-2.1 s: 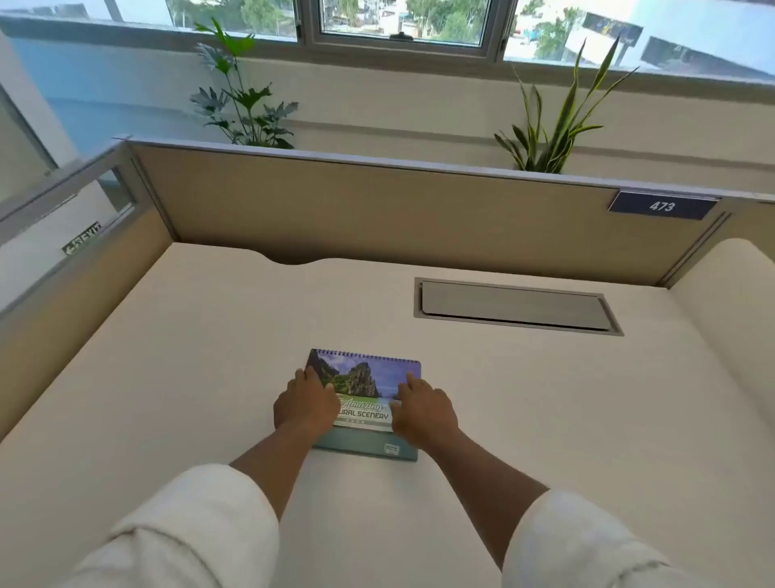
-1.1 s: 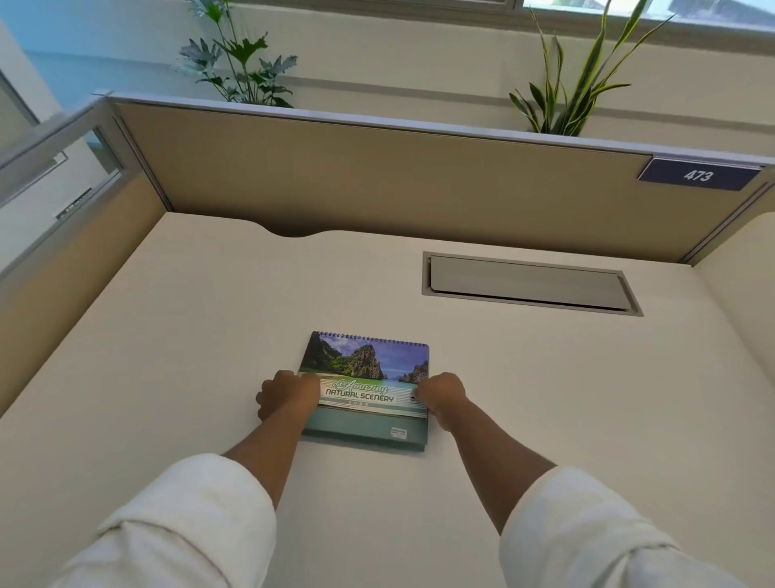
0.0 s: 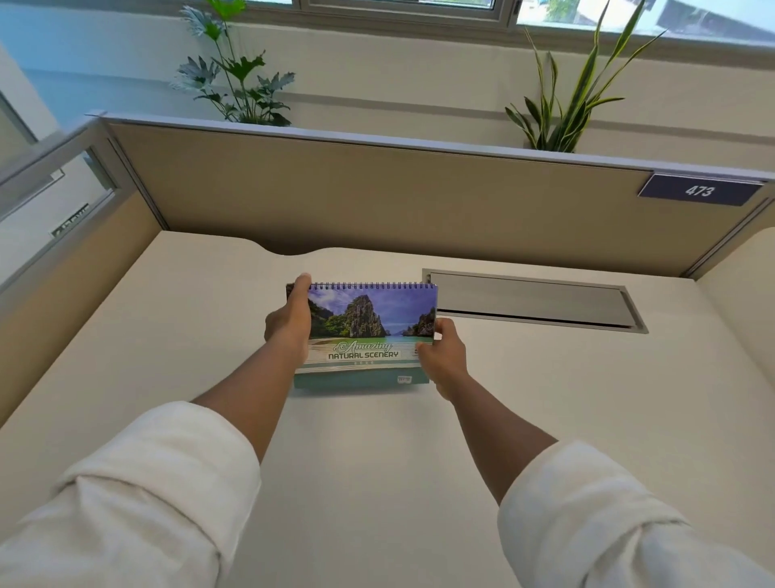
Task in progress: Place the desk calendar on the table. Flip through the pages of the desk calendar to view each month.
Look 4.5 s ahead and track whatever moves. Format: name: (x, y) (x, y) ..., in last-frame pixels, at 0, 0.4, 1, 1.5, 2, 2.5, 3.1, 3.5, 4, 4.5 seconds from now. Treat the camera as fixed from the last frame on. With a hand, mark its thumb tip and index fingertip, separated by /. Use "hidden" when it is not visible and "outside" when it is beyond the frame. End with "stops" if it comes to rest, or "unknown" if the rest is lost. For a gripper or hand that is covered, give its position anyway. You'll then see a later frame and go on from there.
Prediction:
spiral-bound desk calendar: (362, 336) (359, 317) (353, 302) stops
left hand: (308, 273)/(308, 309) (303, 268)/(312, 293) (296, 253)/(306, 278) (297, 246)/(309, 272) (275, 251)/(302, 278) (253, 278)/(285, 295) (231, 321)/(265, 320) (282, 314)/(282, 307) (301, 305)/(285, 301) (301, 310)/(292, 313)
right hand: (420, 345)/(425, 327) (410, 332)/(421, 314) (400, 321)/(410, 301) (402, 315)/(410, 292) (398, 324)/(412, 316) (404, 328)/(414, 324) (426, 283)/(385, 297) (454, 238)/(389, 252) (440, 242)/(397, 259) (412, 317)/(421, 312)

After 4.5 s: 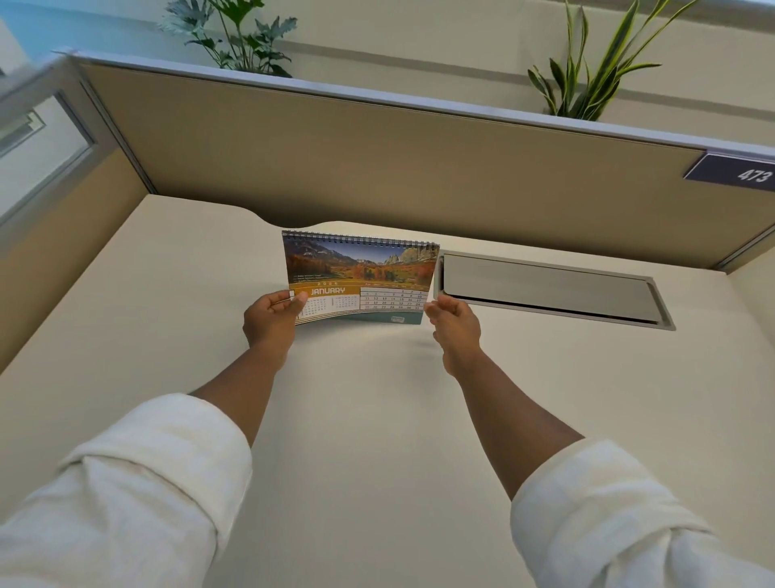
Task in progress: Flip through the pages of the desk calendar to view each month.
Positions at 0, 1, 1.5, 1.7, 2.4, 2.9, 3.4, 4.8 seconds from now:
left hand: (303, 294)/(293, 295) (250, 287)/(291, 296) (286, 286)/(291, 292) (289, 283)/(292, 290) (281, 281)/(300, 294) (262, 295)/(279, 301) (298, 301)/(286, 287) (294, 306)/(286, 304)
right hand: (426, 306)/(435, 300) (456, 257)/(400, 275) (470, 216)/(418, 221) (467, 217)/(424, 221) (444, 286)/(428, 302) (458, 258)/(398, 276) (478, 222)/(411, 230) (417, 319)/(426, 301)

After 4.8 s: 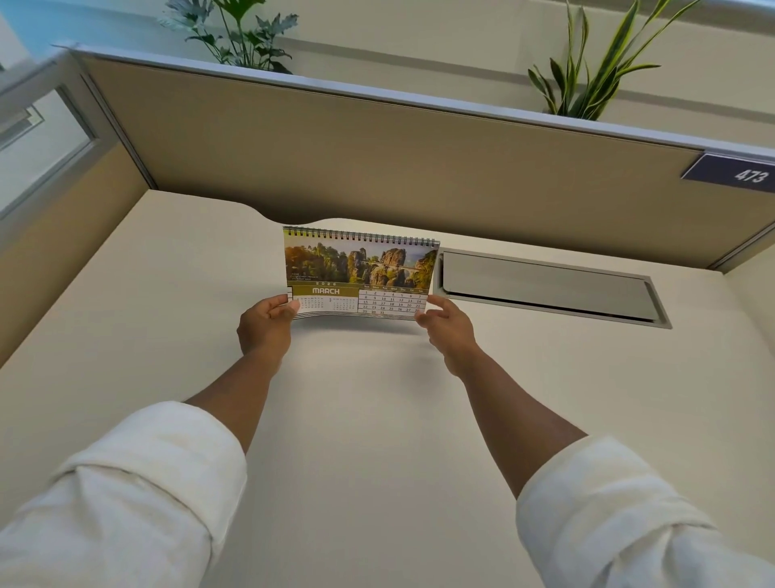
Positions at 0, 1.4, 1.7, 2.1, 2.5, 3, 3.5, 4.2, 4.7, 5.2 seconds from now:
left hand: (294, 301)/(286, 299) (272, 296)/(291, 299) (286, 301)/(284, 296) (304, 295)/(291, 281) (300, 295)/(289, 293) (295, 298)/(286, 297) (261, 293)/(287, 304) (256, 293)/(281, 300) (298, 298)/(291, 296) (297, 302)/(289, 297)
right hand: (416, 315)/(426, 298) (467, 244)/(409, 264) (475, 227)/(404, 245) (469, 218)/(427, 218) (445, 250)/(427, 264) (428, 294)/(435, 287) (419, 296)/(424, 302) (459, 253)/(403, 267) (475, 210)/(418, 217) (467, 240)/(431, 257)

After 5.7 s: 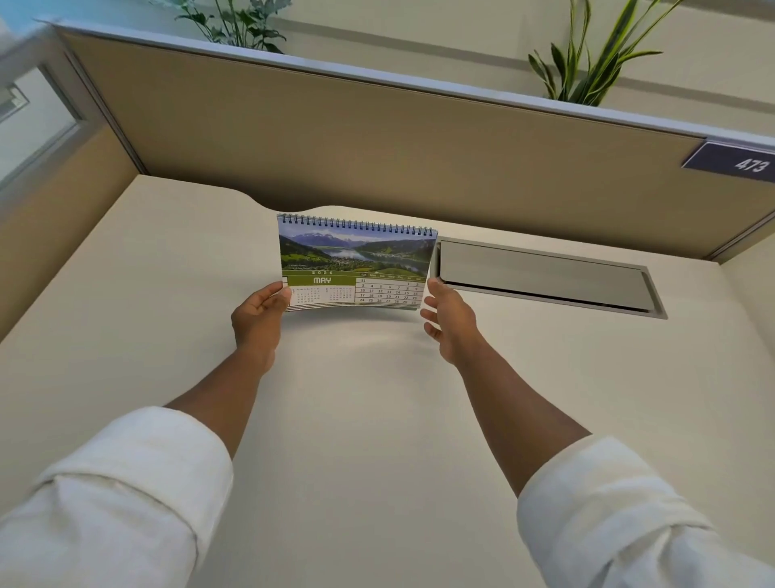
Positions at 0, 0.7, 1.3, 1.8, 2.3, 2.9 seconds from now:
left hand: (288, 291)/(283, 284) (258, 284)/(284, 285) (255, 286)/(284, 290) (297, 294)/(291, 287) stops
right hand: (432, 282)/(427, 288) (411, 289)/(415, 301) (426, 267)/(408, 273) (451, 219)/(413, 237) (457, 201)/(426, 208) (420, 252)/(406, 256)

